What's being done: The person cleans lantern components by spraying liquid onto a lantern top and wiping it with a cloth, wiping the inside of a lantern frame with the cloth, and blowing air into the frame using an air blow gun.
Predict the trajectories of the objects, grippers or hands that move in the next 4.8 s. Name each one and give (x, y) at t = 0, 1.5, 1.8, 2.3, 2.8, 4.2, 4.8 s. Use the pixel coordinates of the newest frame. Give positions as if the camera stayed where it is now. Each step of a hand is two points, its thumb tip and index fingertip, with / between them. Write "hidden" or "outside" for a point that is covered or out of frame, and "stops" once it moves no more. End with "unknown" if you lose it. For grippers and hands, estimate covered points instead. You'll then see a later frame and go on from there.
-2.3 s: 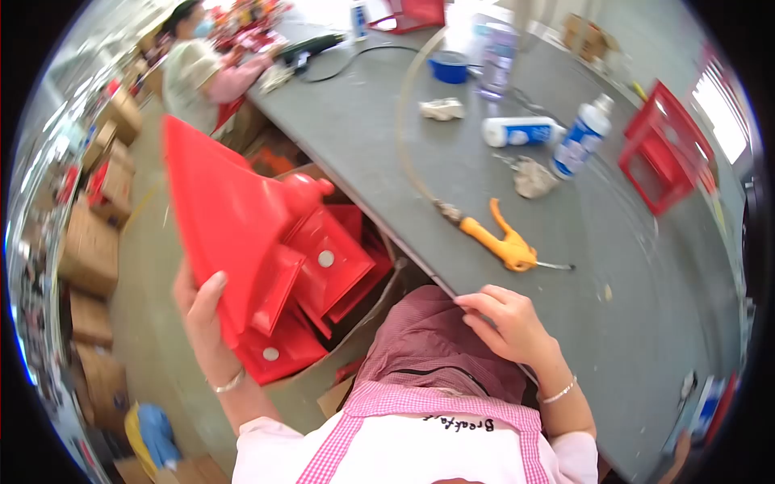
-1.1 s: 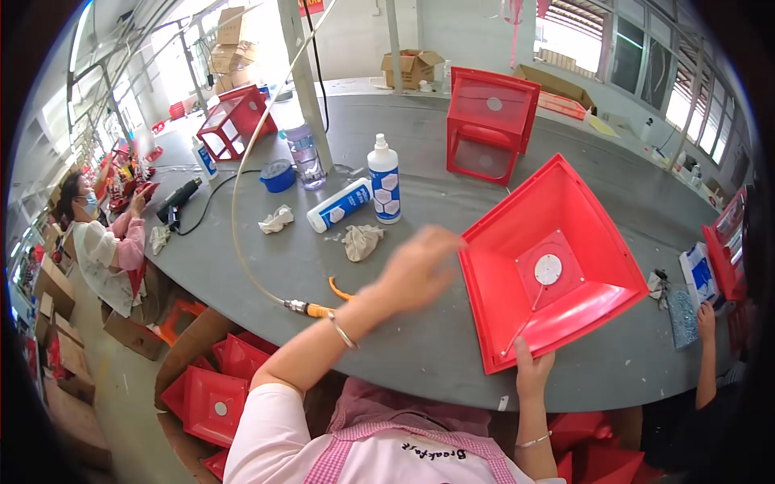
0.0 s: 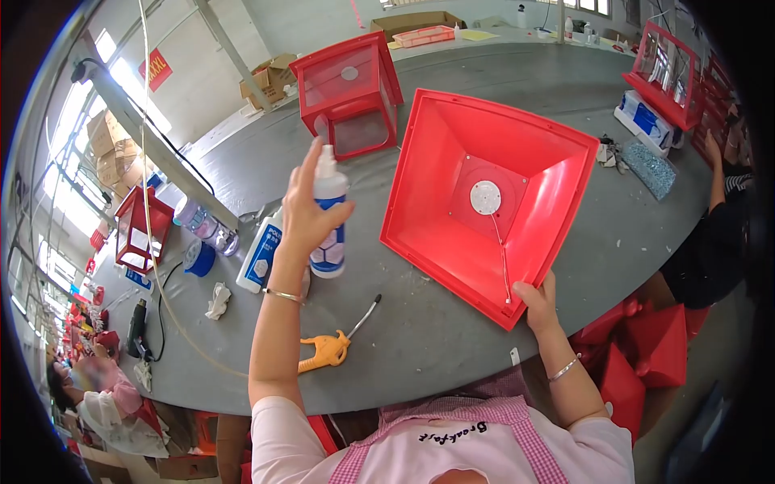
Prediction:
red lantern top: (487, 200) (505, 213) (505, 211) (504, 210) (501, 211) (503, 212) (490, 211)
white spray bottle with blue hexagon label: (327, 218) (451, 257) (480, 262) (456, 203) (437, 206) (439, 245) (304, 212)
left hand: (349, 203)/(319, 138) (493, 246)/(512, 182) (520, 260)/(550, 198) (496, 191)/(505, 125) (472, 193)/(475, 130) (475, 234)/(483, 179) (308, 198)/(265, 164)
right hand: (516, 285)/(515, 259) (533, 282)/(535, 252) (537, 278)/(536, 252) (535, 280)/(535, 256) (535, 280)/(535, 251) stops

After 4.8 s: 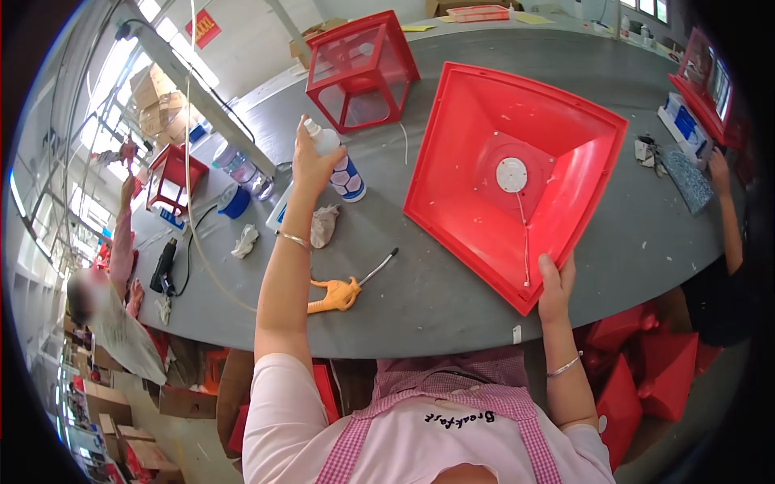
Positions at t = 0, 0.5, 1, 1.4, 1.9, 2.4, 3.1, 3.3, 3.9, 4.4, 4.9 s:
crumpled beige wiping cloth: (323, 225) (325, 224) (458, 192) (524, 268) (526, 268) (456, 207) (488, 252) (487, 252) (484, 252) (474, 244) (437, 193)
left hand: (339, 148)/(302, 114) (323, 226)/(320, 214) (448, 194)/(451, 180) (502, 268)/(510, 257) (510, 279)/(521, 266) (444, 214)/(453, 205) (470, 250)/(482, 243) (469, 250)/(480, 244) (469, 252)/(479, 245) (461, 245)/(470, 239) (429, 201)/(436, 195)
right hand: (544, 257)/(548, 228) (546, 256)/(548, 229) (547, 256)/(551, 227) (546, 257)/(545, 236) (548, 255)/(545, 236) (542, 252)/(542, 233) (526, 274)/(527, 270) (521, 273)/(524, 275) (509, 371)/(513, 363) (611, 128)/(622, 94) (547, 112)/(548, 97)

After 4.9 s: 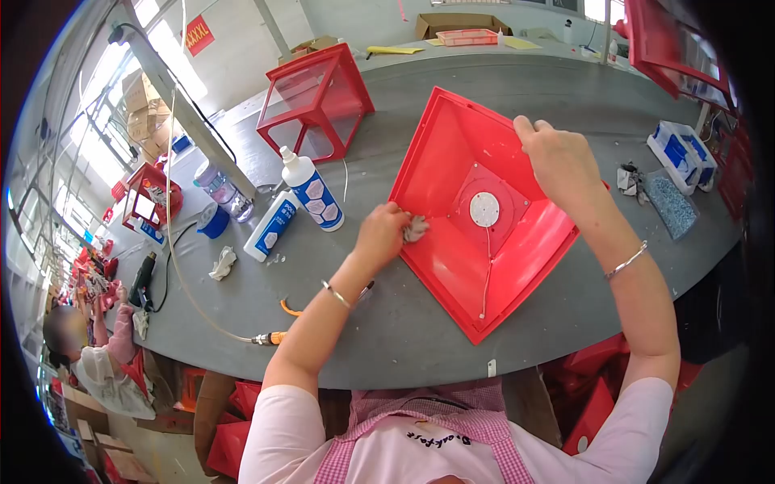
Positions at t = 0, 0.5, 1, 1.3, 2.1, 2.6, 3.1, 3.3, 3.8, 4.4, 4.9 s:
red lantern top: (484, 211) (488, 220) (489, 221) (475, 236) (463, 233) (455, 233) (445, 232) stops
crumpled beige wiping cloth: (414, 229) (456, 195) (415, 254) (462, 194) (446, 154) (436, 127) (509, 246) (462, 266) (472, 219) (488, 236) (442, 209)
left hand: (407, 235)/(414, 229) (441, 200)/(451, 193) (403, 256)/(415, 249) (449, 188)/(461, 177) (530, 191)/(531, 174) (425, 132)/(423, 115) (504, 249)/(510, 250) (461, 285)/(468, 285) (460, 223)/(474, 217) (478, 225)/(485, 218) (429, 214)/(433, 203)
right hand: (529, 150)/(531, 134) (532, 148)/(526, 130) (543, 146)/(533, 137) (517, 158)/(514, 143) (476, 164)/(513, 156) (490, 157)/(517, 150) (476, 162)/(513, 151) (465, 163)/(504, 149) (442, 174)/(488, 146) stops

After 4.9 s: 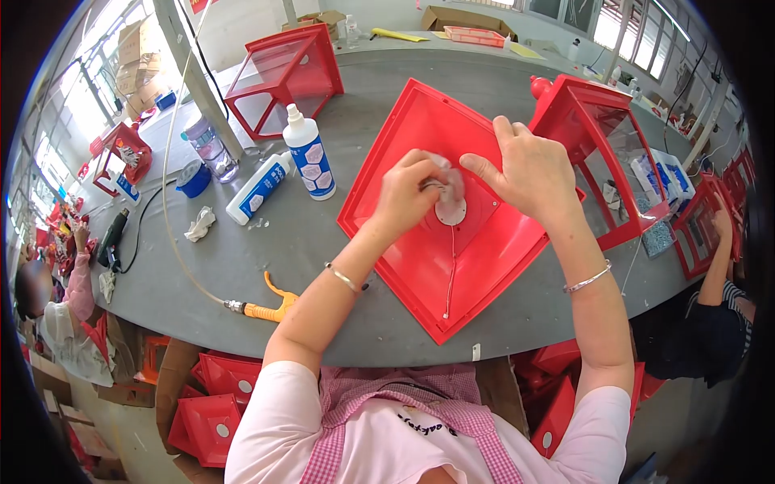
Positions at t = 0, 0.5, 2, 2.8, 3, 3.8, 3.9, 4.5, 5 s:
red lantern top: (451, 209) (449, 207) (449, 207) (443, 206) (444, 206) (616, 374) (615, 386) (607, 393) (607, 393)
crumpled beige wiping cloth: (449, 190) (436, 209) (470, 207) (427, 214) (456, 254) (411, 303) (425, 312) (409, 322) (358, 326)
red lantern frame with clear panes: (602, 155) (602, 155) (602, 155) (602, 155) (602, 155) (602, 155) (602, 155) (602, 155) (564, 158)
left hand: (435, 193)/(441, 183) (424, 207)/(428, 202) (455, 210)/(463, 201) (411, 214)/(417, 203) (443, 256)/(452, 247) (390, 308)/(389, 298) (402, 315)/(402, 305) (389, 330)/(391, 320) (346, 335)/(350, 321)
right hand: (465, 159)/(506, 135) (465, 159)/(507, 135) (469, 162)/(509, 136) (471, 165)/(508, 138) (473, 160)/(508, 138) (692, 384)/(697, 375) (682, 395)/(688, 389) (671, 239)/(656, 237) (561, 170)/(553, 147)

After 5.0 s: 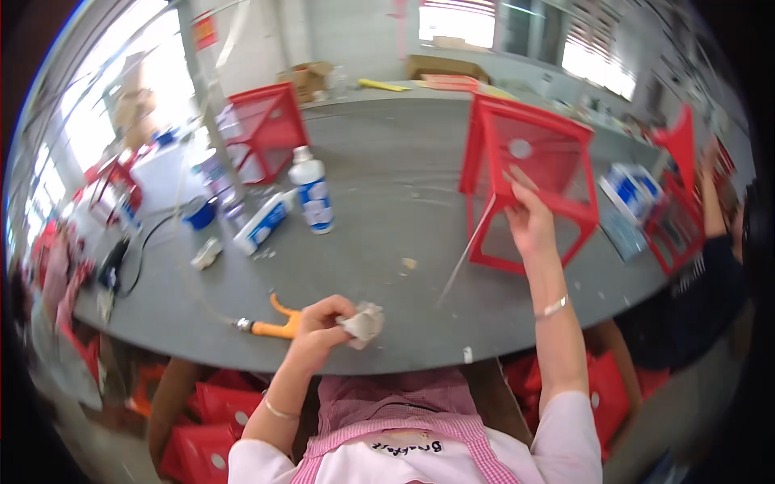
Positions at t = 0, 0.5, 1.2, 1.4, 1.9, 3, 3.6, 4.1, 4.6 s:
crumpled beige wiping cloth: (362, 324) (322, 334) (324, 348) (327, 340) (323, 315) (494, 352) (538, 381) (534, 388) (523, 365)
red lantern frame with clear panes: (528, 181) (447, 192) stops
left hand: (352, 333)/(356, 319) (314, 345)/(314, 330) (305, 359)/(305, 344) (307, 347)/(311, 335) (308, 327)/(313, 310) (484, 359)/(497, 344) (534, 373)/(538, 371) (537, 384)/(541, 381) (528, 365)/(531, 353)
right hand: (519, 187)/(513, 171) (401, 301)/(398, 282) (342, 360)/(337, 340) (348, 351)/(348, 339) (342, 326)/(342, 317) (508, 365)/(508, 345) (549, 391)/(550, 378) (543, 397)/(551, 378) (517, 381)/(536, 359)

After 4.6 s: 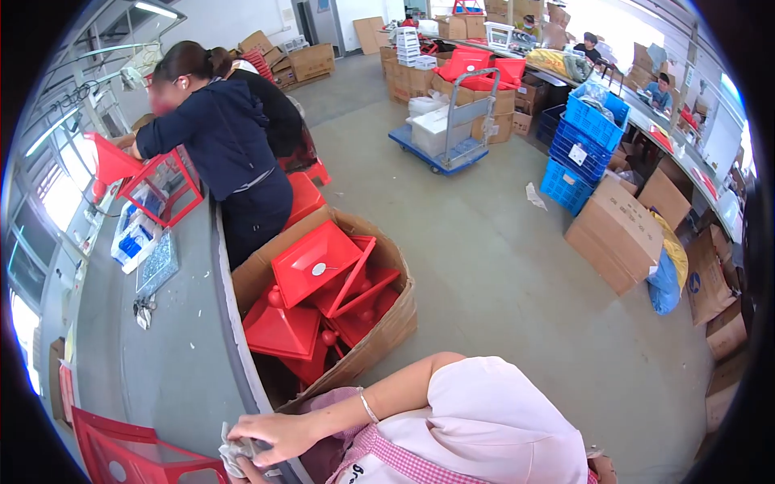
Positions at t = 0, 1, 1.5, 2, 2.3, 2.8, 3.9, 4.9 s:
crumpled beige wiping cloth: (242, 454) (251, 465) outside outside outside outside outside outside
left hand: (237, 457)/(231, 445) (265, 477)/(250, 468) outside outside outside outside outside/(174, 479) outside
right hand: (259, 456)/(236, 437) (264, 470)/(250, 456) (209, 483)/(176, 457) outside/(163, 480) outside (228, 477)/(198, 468) outside/(197, 483) outside/(191, 472)

